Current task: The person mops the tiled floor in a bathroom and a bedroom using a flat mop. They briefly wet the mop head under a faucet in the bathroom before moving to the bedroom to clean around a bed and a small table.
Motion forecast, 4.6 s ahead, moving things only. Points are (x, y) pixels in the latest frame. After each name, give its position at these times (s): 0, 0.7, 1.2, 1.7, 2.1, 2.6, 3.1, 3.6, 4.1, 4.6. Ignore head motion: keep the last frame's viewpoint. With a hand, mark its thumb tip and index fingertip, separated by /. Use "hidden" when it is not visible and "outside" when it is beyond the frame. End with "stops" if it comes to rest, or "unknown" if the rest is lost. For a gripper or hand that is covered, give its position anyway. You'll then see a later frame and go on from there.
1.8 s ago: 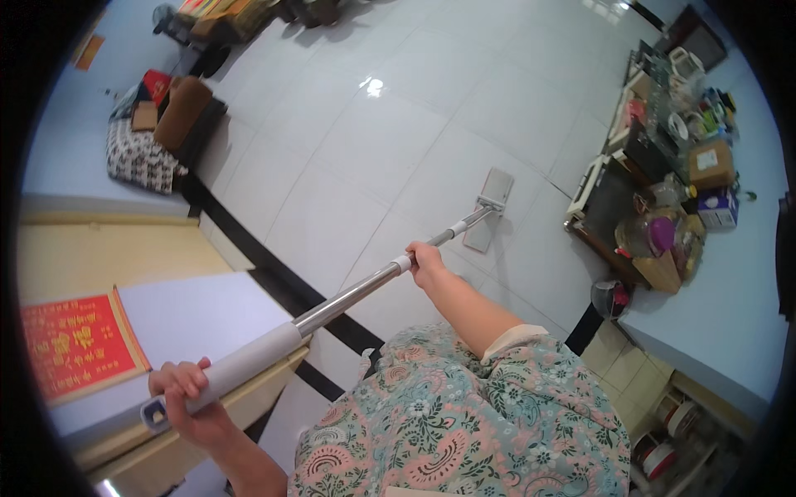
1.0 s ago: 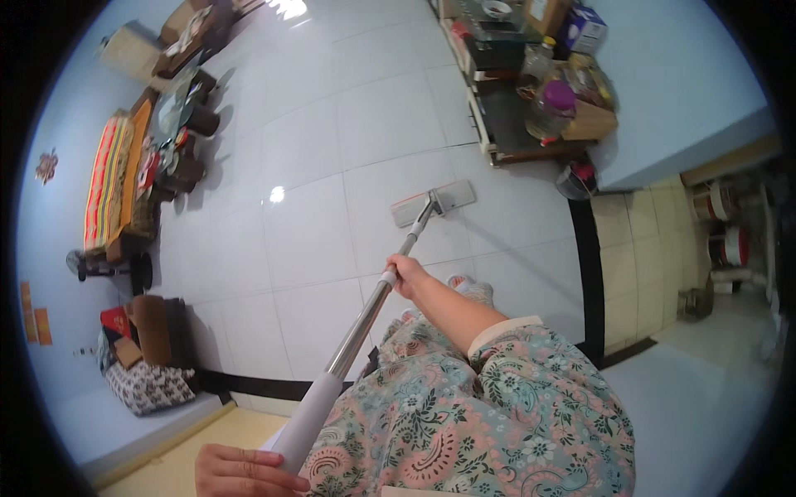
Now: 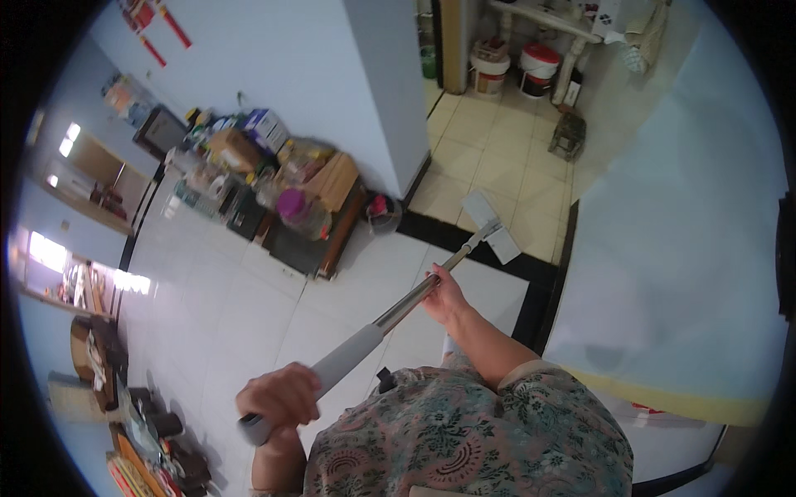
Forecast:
flat mop with metal pole and grey grip: (413, 298) (437, 134) outside outside (447, 13) outside outside outside outside outside
left hand: (302, 429)/(286, 424) (429, 81)/(423, 84) outside outside (453, 10)/(451, 12) outside outside outside outside outside
right hand: (435, 264)/(434, 272) (463, 162)/(461, 169) (532, 114)/(530, 110) (542, 60)/(542, 57) (495, 26)/(492, 27) (468, 9)/(464, 10) (428, 4)/(427, 6) (415, 13)/(415, 16) (419, 17)/(427, 21) (360, 30)/(359, 33)

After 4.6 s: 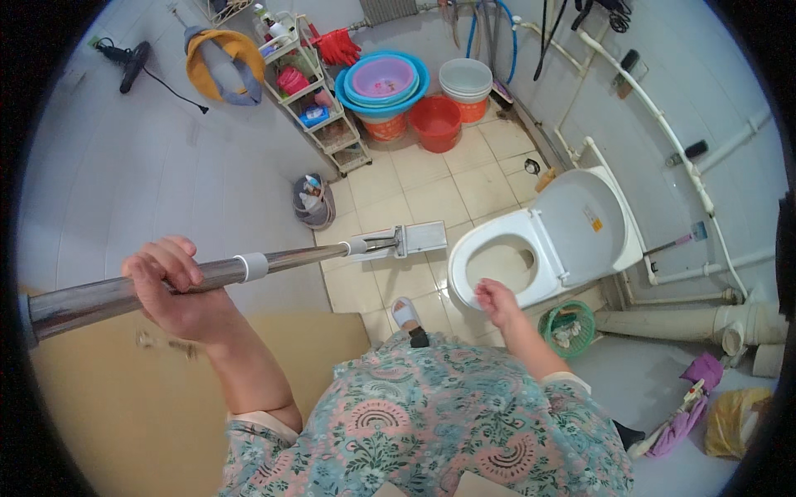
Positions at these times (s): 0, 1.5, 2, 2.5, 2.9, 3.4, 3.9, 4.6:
flat mop with metal pole and grey grip: (246, 268) (386, 76) (396, 44) (436, 29) (461, 8) (439, 1) (439, 5) outside
left hand: (128, 265)/(163, 284) (378, 39)/(374, 40) (380, 12)/(376, 14) outside outside outside outside outside
right hand: (486, 283)/(481, 281) (417, 100)/(414, 103) (423, 66)/(419, 68) (461, 67)/(457, 68) (472, 48)/(465, 47) (459, 39)/(454, 41) (465, 42)/(461, 41) (586, 21)/(594, 25)

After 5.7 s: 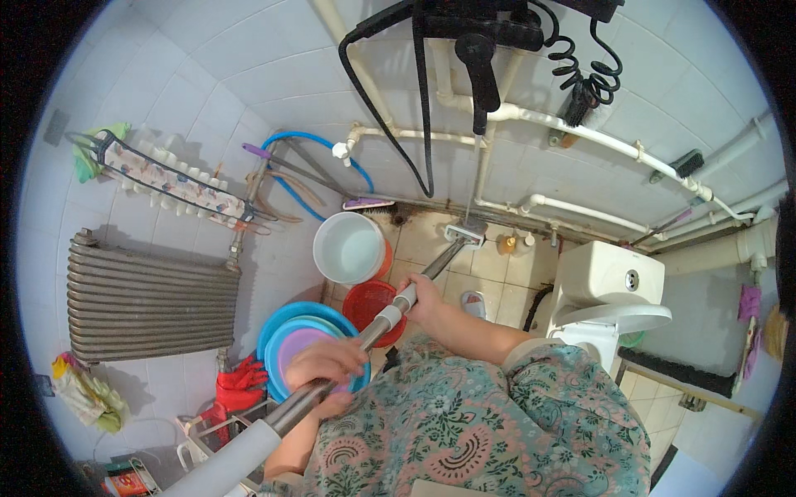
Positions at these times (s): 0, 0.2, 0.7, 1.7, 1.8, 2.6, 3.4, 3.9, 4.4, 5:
flat mop with metal pole and grey grip: (386, 319) (376, 317) (342, 358) (351, 316) (341, 315) (386, 300) (389, 306) (374, 325) (353, 316) (364, 307)
right hand: (410, 271)/(407, 278) (401, 274)/(402, 278) (430, 252)/(431, 257) (422, 246)/(423, 251) (424, 240)/(426, 244) (414, 257)/(403, 256) (422, 248)/(422, 253) (427, 254)/(426, 257) (427, 245)/(427, 249) (423, 246)/(424, 251)

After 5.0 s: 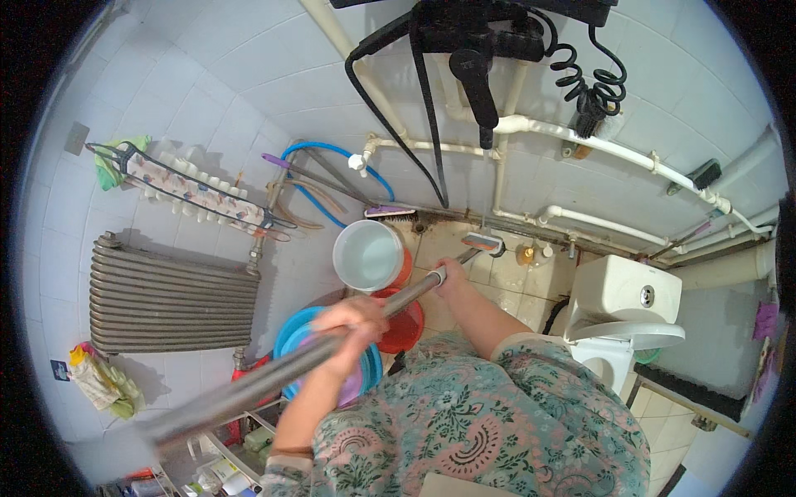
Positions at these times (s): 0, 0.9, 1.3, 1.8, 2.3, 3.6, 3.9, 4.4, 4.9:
flat mop with metal pole and grey grip: (373, 316) (392, 311) (388, 290) (386, 325) (407, 273) (374, 375) (426, 435) outside outside
left hand: (372, 329)/(366, 330) (420, 300)/(413, 304) (423, 280)/(418, 284) (399, 325)/(395, 326) (436, 267)/(437, 267) (334, 431)/(333, 422) outside/(397, 488) outside unknown
right hand: (439, 258)/(439, 263) (426, 266)/(421, 268) (431, 253)/(422, 257) (415, 283)/(407, 288) (487, 205)/(504, 183) (424, 339)/(414, 335) (456, 407)/(450, 404) outside/(565, 493) outside

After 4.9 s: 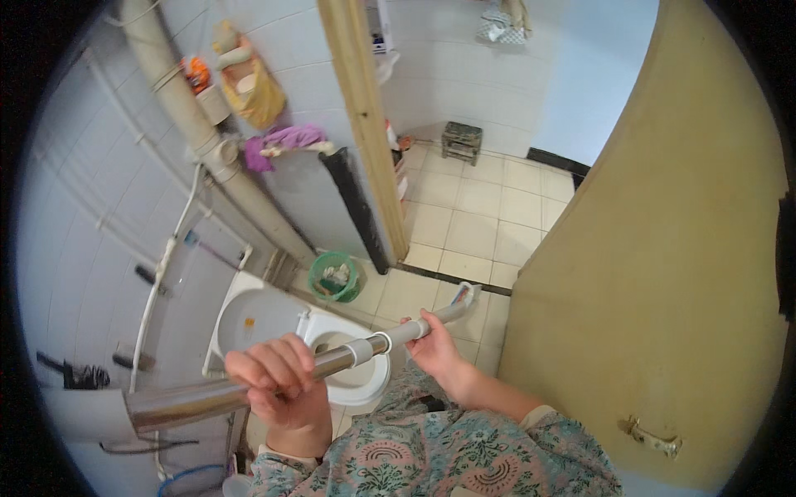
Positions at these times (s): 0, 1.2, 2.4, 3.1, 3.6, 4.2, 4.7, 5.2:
flat mop with metal pole and grey grip: (359, 352) (519, 127) (611, 124) (674, 138) (684, 157) (711, 150) (710, 136) (704, 123)
left hand: (249, 391)/(263, 386) (531, 82)/(529, 86) (617, 92)/(617, 88) (688, 119)/(687, 117) (697, 137)/(700, 138) (720, 139)/(723, 140) (716, 125)/(717, 127) (707, 118)/(706, 117)
right hand: (424, 308)/(414, 315) (535, 154)/(532, 161) (613, 158)/(612, 161) (660, 157)/(660, 161) (670, 171)/(668, 176) (700, 160)/(699, 165) (699, 142)/(699, 146) (695, 125)/(694, 125)

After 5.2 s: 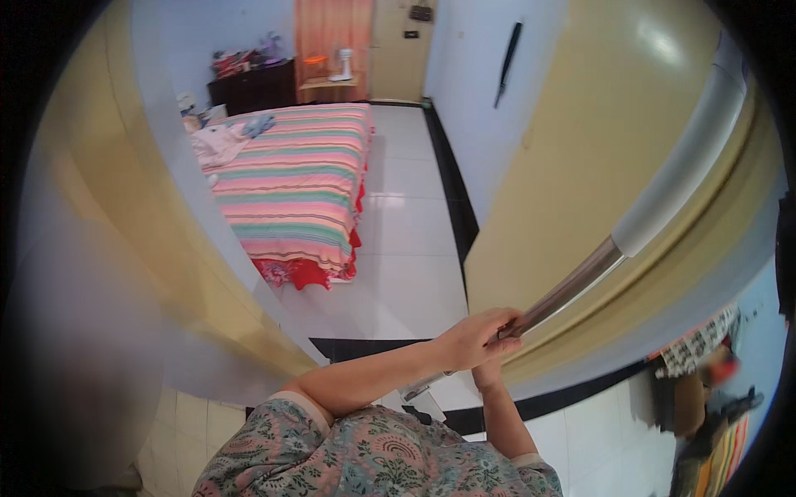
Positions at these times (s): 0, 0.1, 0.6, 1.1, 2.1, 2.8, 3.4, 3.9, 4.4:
flat mop with metal pole and grey grip: (512, 331) (509, 317) (480, 252) (442, 191) (444, 481) hidden hidden hidden hidden
left hand: (517, 343)/(522, 320) (517, 327)/(521, 300) (487, 257)/(481, 234) (453, 179)/(447, 169) (413, 480)/(418, 484) unknown
right hand: (469, 336)/(472, 324) (470, 325)/(469, 315) (461, 260)/(460, 256) (420, 213)/(421, 204) (404, 404)/(378, 416) outside outside unknown

